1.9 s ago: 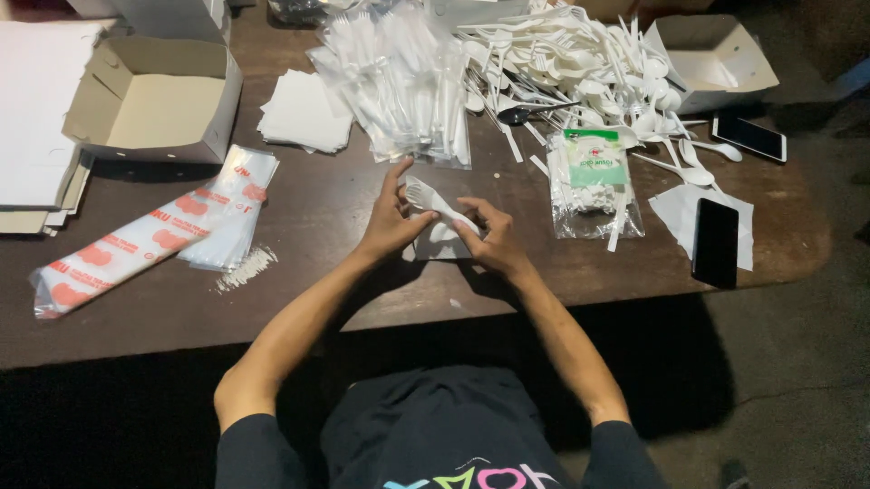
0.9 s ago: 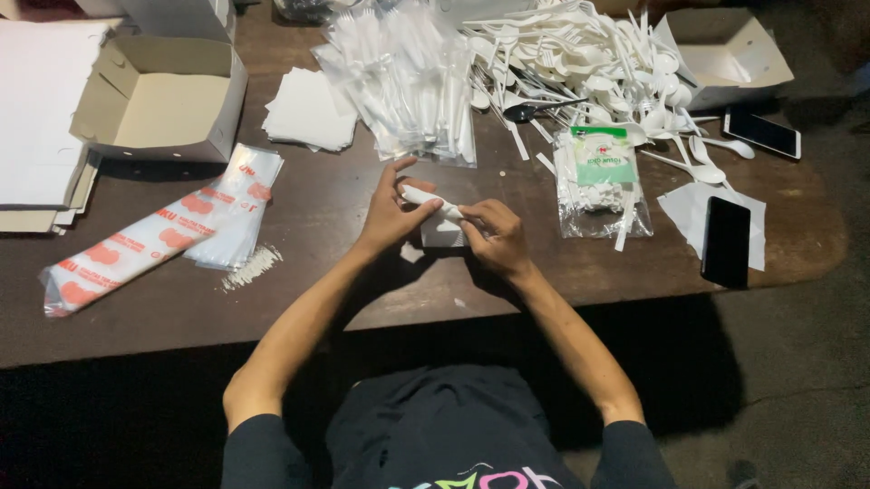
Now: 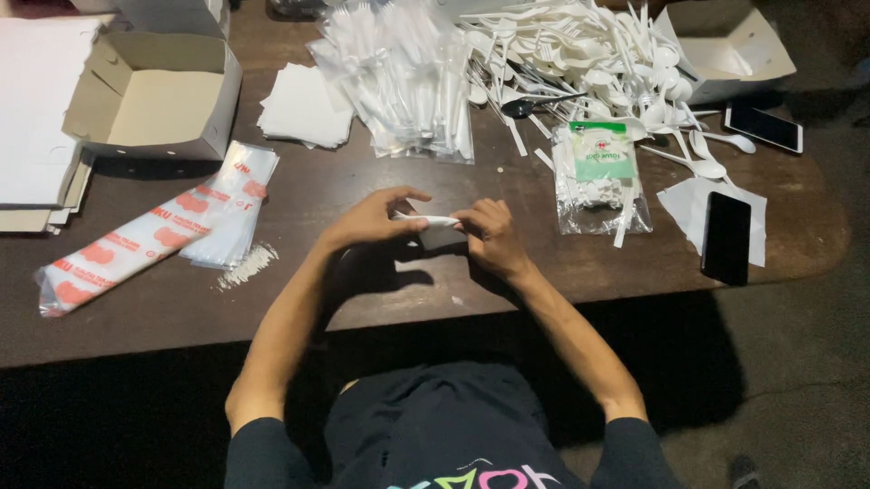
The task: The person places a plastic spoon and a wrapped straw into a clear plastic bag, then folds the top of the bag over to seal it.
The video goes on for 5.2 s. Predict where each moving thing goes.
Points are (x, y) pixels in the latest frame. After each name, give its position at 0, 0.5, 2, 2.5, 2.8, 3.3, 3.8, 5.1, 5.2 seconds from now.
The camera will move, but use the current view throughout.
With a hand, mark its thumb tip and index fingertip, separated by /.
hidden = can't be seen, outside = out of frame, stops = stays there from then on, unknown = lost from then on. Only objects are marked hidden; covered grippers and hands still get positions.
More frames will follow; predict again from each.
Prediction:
white plastic spoon and fork wrapped in a napkin: (438, 221) (426, 241) (441, 224) (441, 222) (443, 222) (446, 221) (446, 218) (435, 218) (435, 218)
left hand: (424, 225)/(430, 196) (429, 236)/(444, 212) (426, 226)/(420, 217) (425, 225)/(419, 217) (428, 225)/(420, 215) (431, 225)/(425, 214) (434, 222)/(427, 214) (307, 156)/(291, 137) (305, 156)/(291, 137)
right hand: (451, 224)/(453, 221) (445, 242)/(435, 233) (458, 226)/(459, 219) (454, 227)/(456, 217) (453, 227)/(455, 218) (456, 222)/(457, 214) (453, 227)/(453, 217) (319, 132)/(325, 120) (320, 132)/(327, 123)

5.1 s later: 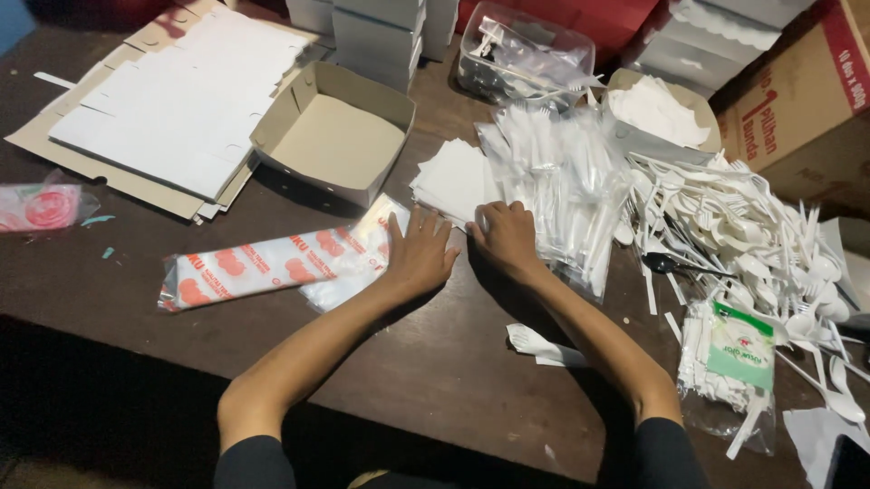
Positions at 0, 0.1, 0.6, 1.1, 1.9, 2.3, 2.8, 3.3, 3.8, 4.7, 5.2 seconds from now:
clear plastic bag: hidden hidden hidden (380, 263) (394, 266) (499, 272) (547, 333) (552, 354) (559, 351) (558, 354) (589, 336)
left hand: (458, 251)/(447, 224) (457, 251)/(447, 224) (415, 244)/(411, 225) (380, 263)/(377, 241) (364, 249)/(369, 243) (431, 250)/(423, 241) (575, 323)/(582, 309) (574, 336)/(578, 322) (580, 322)/(579, 320) (582, 328)/(587, 313) (566, 323)/(573, 312)
right hand: (470, 225)/(479, 214) (471, 225)/(479, 216) (445, 246)/(446, 235) (405, 247)/(412, 247) (433, 244)/(435, 239) (527, 262)/(524, 259) (602, 325)/(614, 299) (603, 339)/(629, 307) (580, 345)/(620, 318) (588, 357)/(596, 356) (632, 359)/(636, 359)

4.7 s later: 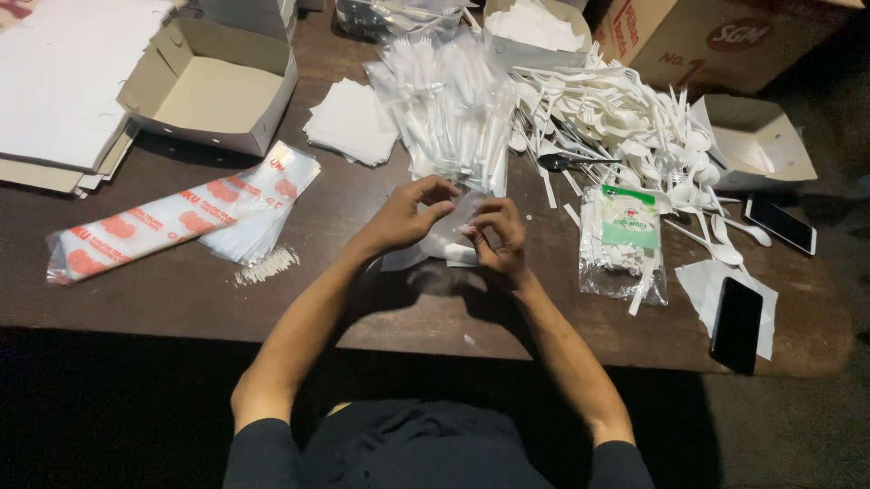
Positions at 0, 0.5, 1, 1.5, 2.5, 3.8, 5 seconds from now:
white plastic spoon and fork wrapped in a napkin: (453, 251) (453, 251) (453, 251) (453, 251) (454, 241) (538, 185) (539, 187)
clear plastic bag: (440, 232) (467, 212) (463, 209) (460, 218) (437, 227) (465, 210) (466, 209)
left hand: (456, 204)/(460, 191) (451, 210)/(457, 201) (445, 190)/(438, 190) (462, 210)/(458, 206) (455, 201)/(452, 196) (457, 206)/(459, 201) (453, 201)/(459, 197)
right hand: (464, 227)/(472, 225) (495, 215)/(504, 218) (509, 204)/(508, 220) (476, 216)/(481, 220) (462, 252)/(467, 234) (532, 179)/(570, 178) (535, 184)/(574, 185)

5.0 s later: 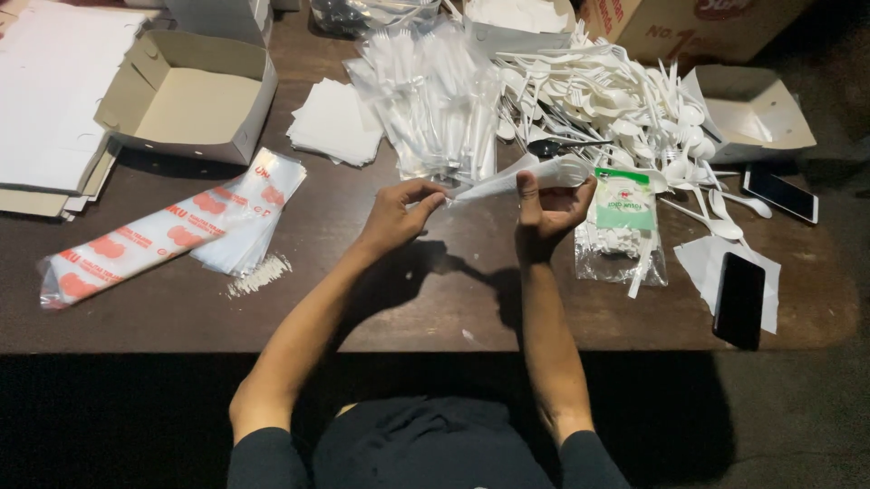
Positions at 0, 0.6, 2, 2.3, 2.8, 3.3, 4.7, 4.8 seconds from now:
white plastic spoon and fork wrapped in a napkin: (530, 175) (517, 182) (468, 201) (461, 210) (461, 204) (459, 204) (439, 235) (446, 241)
clear plastic bag: (455, 204) (465, 203) (444, 226) (435, 237) (439, 226) (431, 231) (433, 248) (440, 252)
left hand: (442, 197)/(448, 192) (451, 202)/(455, 196) (447, 201)/(439, 156) (452, 247)/(469, 210) (463, 236)/(461, 183) (450, 226)/(457, 178) (456, 206)/(436, 158) (459, 212)/(438, 160)
right hand: (523, 174)/(563, 171) (505, 176)/(549, 168) (495, 181)/(505, 168) (477, 191)/(490, 177) (476, 192)/(488, 184) (471, 192)/(483, 175) (462, 195)/(469, 178) (466, 191)/(473, 182)

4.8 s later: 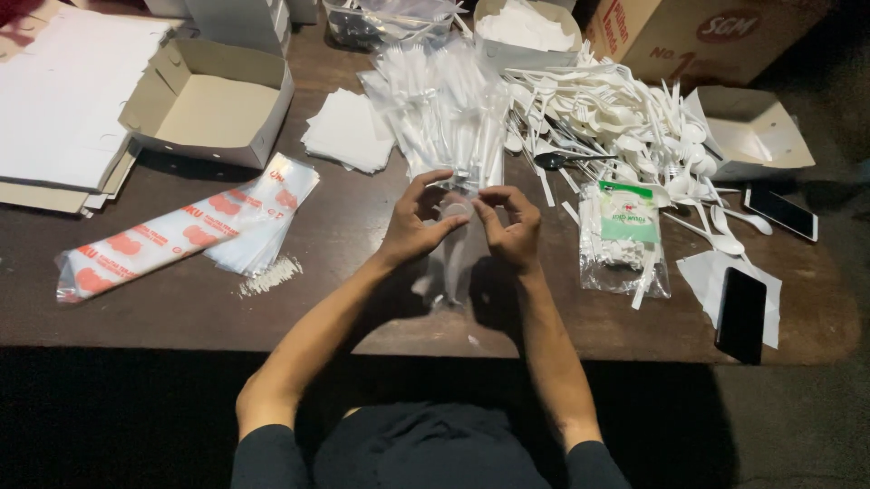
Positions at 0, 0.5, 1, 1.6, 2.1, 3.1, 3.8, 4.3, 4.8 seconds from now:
white plastic spoon and fork wrapped in a napkin: (454, 247) (449, 254) (445, 268) (454, 270) (445, 263) (443, 253) (443, 244) (460, 259) (451, 232)
clear plastic bag: (449, 258) (442, 264) (434, 276) (441, 276) (438, 268) (437, 257) (436, 250) (452, 263) (451, 238)
left hand: (468, 220)/(449, 168) (466, 226)/(449, 165) (464, 235)/(461, 173) (464, 254)/(466, 178) (460, 241)/(461, 170) (452, 236)/(467, 173) (459, 203)/(462, 203) (470, 219)/(471, 200) (450, 196)/(442, 172)
right hand: (475, 200)/(482, 191) (484, 199)/(471, 199) (490, 202)/(470, 214) (513, 197)/(487, 220) (502, 192)/(481, 213) (485, 207)/(484, 215) (480, 203)/(480, 189) (483, 195)/(476, 202) (447, 223)/(450, 188)

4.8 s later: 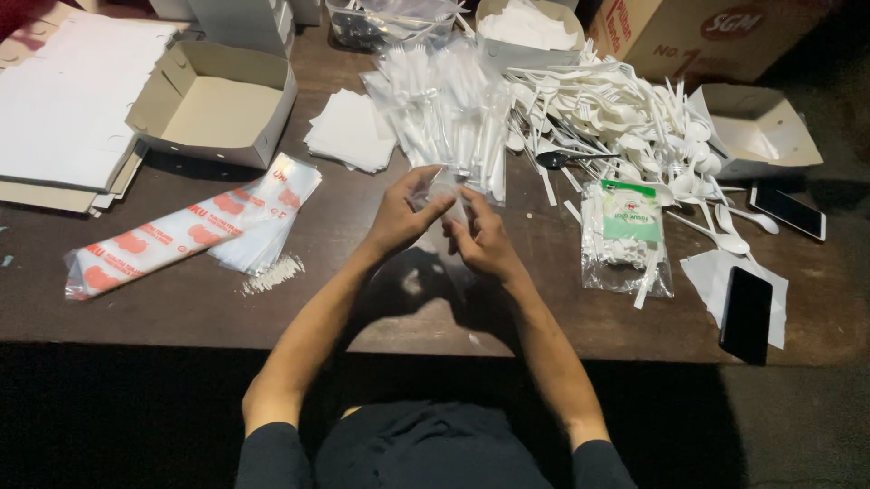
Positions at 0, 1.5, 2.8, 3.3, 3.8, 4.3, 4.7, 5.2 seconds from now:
white plastic spoon and fork wrapped in a napkin: (451, 231) (460, 253) (474, 259) (474, 259) (480, 274) (456, 253) (460, 258) (467, 265)
clear plastic bag: (451, 238) (460, 264) (472, 261) (472, 261) (479, 278) (453, 256) (456, 259) (462, 264)
small paper-wrapped straw: (646, 285) (646, 285) (668, 289) (687, 311) (580, 247) (516, 218) (499, 232) (482, 247)
left hand: (451, 196)/(442, 172) (471, 215)/(447, 172) (628, 343)/(625, 294) (622, 343)/(611, 288) (500, 258)/(475, 242) (450, 273)/(447, 255) (445, 279)/(447, 264) (450, 281)/(455, 275)
right hand: (448, 222)/(451, 188) (461, 238)/(466, 251) (637, 301)/(655, 302) (676, 318)/(676, 331) (592, 262)/(591, 253) (533, 220)/(524, 214) (520, 228)/(510, 223) (499, 245)/(494, 231)

